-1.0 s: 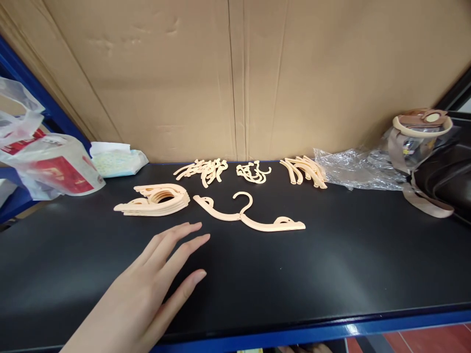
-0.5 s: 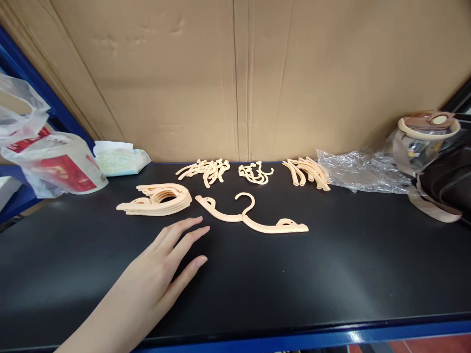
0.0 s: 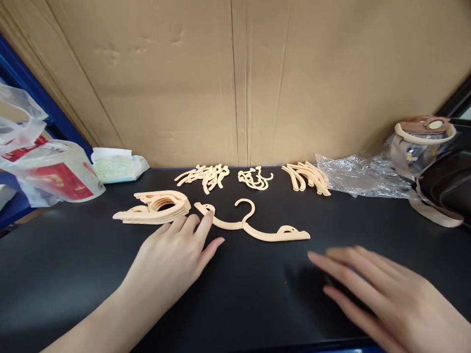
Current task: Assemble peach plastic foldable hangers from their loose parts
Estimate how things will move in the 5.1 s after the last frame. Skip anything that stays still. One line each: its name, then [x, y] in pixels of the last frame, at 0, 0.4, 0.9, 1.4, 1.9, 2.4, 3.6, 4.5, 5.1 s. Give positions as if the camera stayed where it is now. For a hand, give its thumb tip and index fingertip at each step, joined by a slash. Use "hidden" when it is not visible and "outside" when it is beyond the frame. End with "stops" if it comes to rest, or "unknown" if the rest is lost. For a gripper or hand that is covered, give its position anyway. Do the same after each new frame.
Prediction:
assembled peach foldable hanger: [244, 226] [246, 228] [244, 233] [249, 228] [249, 229] [250, 228] [261, 247] [264, 214] [264, 231]
left hand: [217, 236]/[209, 213] [244, 221]/[223, 222] [253, 248]/[247, 206] [242, 246]/[252, 208] [247, 247]/[250, 219] [246, 245]/[252, 219] [256, 258]/[264, 204] [255, 243]/[232, 171] [249, 241]/[259, 204]
right hand: [330, 274]/[309, 247] [284, 208]/[280, 203] [278, 222]/[267, 214] [278, 238]/[264, 204] stops

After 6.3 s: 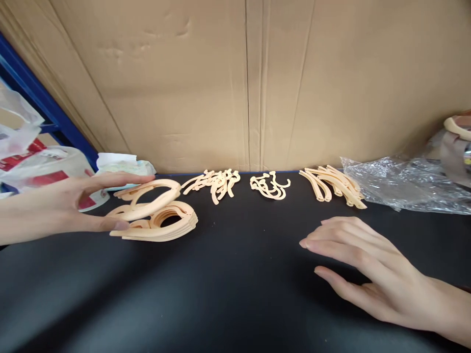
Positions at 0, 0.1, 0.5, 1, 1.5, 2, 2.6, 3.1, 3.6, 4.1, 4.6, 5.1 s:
pair of peach hanger end pieces: hidden hidden hidden hidden hidden hidden hidden [229, 173] [271, 245] [254, 246] [259, 249] [261, 253]
right hand: [324, 266]/[308, 251] [320, 268]/[301, 251] [304, 271]/[284, 237] [306, 272]/[284, 239] [304, 270]/[283, 238] [306, 271]/[284, 238] [309, 271]/[287, 235] [310, 272]/[288, 235] [311, 273]/[287, 237] [307, 272]/[284, 238] [306, 273]/[283, 238] [284, 227]/[270, 209]

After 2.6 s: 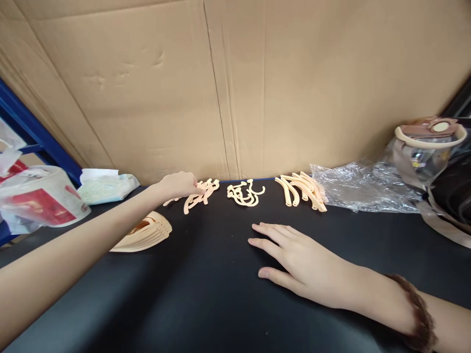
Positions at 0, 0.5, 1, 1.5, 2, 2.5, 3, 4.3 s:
pair of peach hanger end pieces: hidden [204, 185] [226, 252] [212, 254] [215, 256] [215, 261] [209, 249] [211, 259]
peach plastic hanger hook: hidden hidden hidden hidden hidden [240, 201] [239, 200] [247, 261]
left hand: [207, 194]/[193, 197] [206, 186]/[195, 185] [249, 243]/[228, 246] [233, 231]/[223, 242] [235, 243]/[226, 257] [237, 247]/[219, 261] [228, 232]/[220, 248] [234, 236]/[224, 256]
right hand: [261, 274]/[250, 242] [262, 275]/[250, 242] [261, 276]/[249, 243] [259, 275]/[247, 245] [258, 276]/[247, 245] [247, 235]/[237, 218] [242, 211]/[243, 206] [303, 192]/[304, 189]

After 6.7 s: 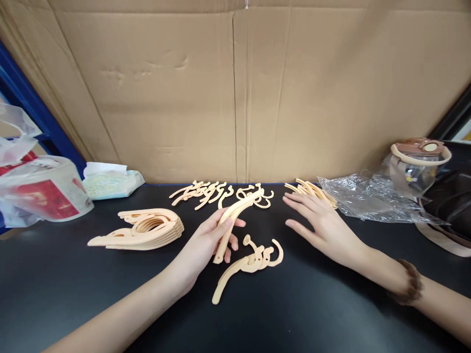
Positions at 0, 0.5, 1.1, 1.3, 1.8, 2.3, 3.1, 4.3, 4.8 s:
curved peach hanger arm: [230, 224] [243, 242] [260, 247] [261, 243] [266, 222] [265, 228] [260, 232] [254, 236] [248, 232]
curved peach hanger arm: [233, 212] [243, 231] [256, 241] [257, 239] [261, 227] [263, 225] [264, 226] [268, 236] [270, 225]
left hand: [239, 215]/[244, 215] [250, 229]/[263, 230] [261, 256]/[268, 233] [262, 262]/[269, 231] [253, 233]/[257, 217] [247, 225]/[258, 225] [247, 225]/[255, 231] [247, 230]/[252, 227] [246, 237]/[245, 213]
right hand: [288, 222]/[283, 200] [286, 249]/[272, 219] [288, 249]/[276, 238] [290, 243]/[277, 227] [294, 230]/[283, 218] [290, 236]/[280, 222] [290, 237]/[281, 227] [282, 259]/[272, 237] [290, 234]/[287, 231]

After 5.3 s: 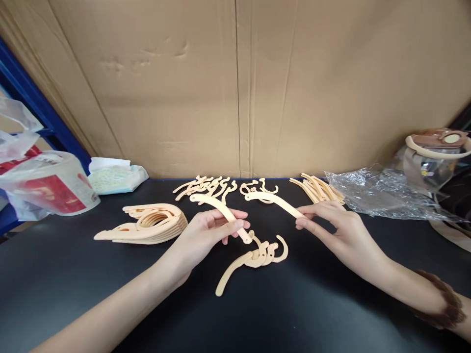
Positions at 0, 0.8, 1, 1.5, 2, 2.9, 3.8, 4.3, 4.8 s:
curved peach hanger arm: [222, 208] [250, 227] [256, 230] [267, 224] [262, 227] [282, 220] [245, 185] [220, 244] [212, 238]
curved peach hanger arm: [276, 200] [256, 219] [259, 221] [267, 215] [265, 215] [268, 219] stops
left hand: [247, 220]/[248, 221] [279, 233]/[294, 246] [260, 222]/[268, 217] [248, 223]/[244, 221] [243, 224]/[239, 225] [247, 228]/[249, 236] [227, 200]/[230, 206] [221, 197]/[229, 198] [234, 201]/[244, 208]
right hand: [300, 222]/[297, 221] [276, 266]/[268, 261] [283, 248]/[273, 244] [288, 228]/[277, 221] [287, 225]/[288, 227] [296, 230]/[292, 223] [286, 260]/[267, 244] [287, 248]/[282, 251] [288, 254]/[284, 258]

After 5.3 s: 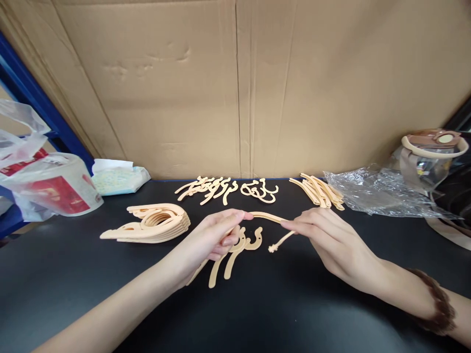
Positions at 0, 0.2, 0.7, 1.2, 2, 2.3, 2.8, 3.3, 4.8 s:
peach plastic hanger hook: [285, 238] [291, 260] [293, 259] [281, 237] [287, 251] [287, 251] [285, 257] [282, 264] [278, 285]
curved peach hanger arm: [206, 261] [232, 248] [241, 246] [251, 244] [247, 252] [247, 251] [246, 259] [247, 264] [235, 280]
left hand: [249, 210]/[253, 217] [266, 253]/[272, 222] [282, 279]/[274, 271] [266, 253]/[259, 250] [274, 267]/[260, 256] [272, 264]/[261, 255] [277, 277]/[254, 261] [273, 279]/[248, 271] [267, 294]/[246, 302]
right hand: [307, 233]/[282, 225] [309, 248]/[289, 253] [315, 248]/[298, 243] [299, 259]/[282, 249] [311, 261]/[291, 252] [305, 261]/[288, 253] [309, 266]/[289, 262] [305, 276]/[282, 269] [298, 292]/[293, 304]

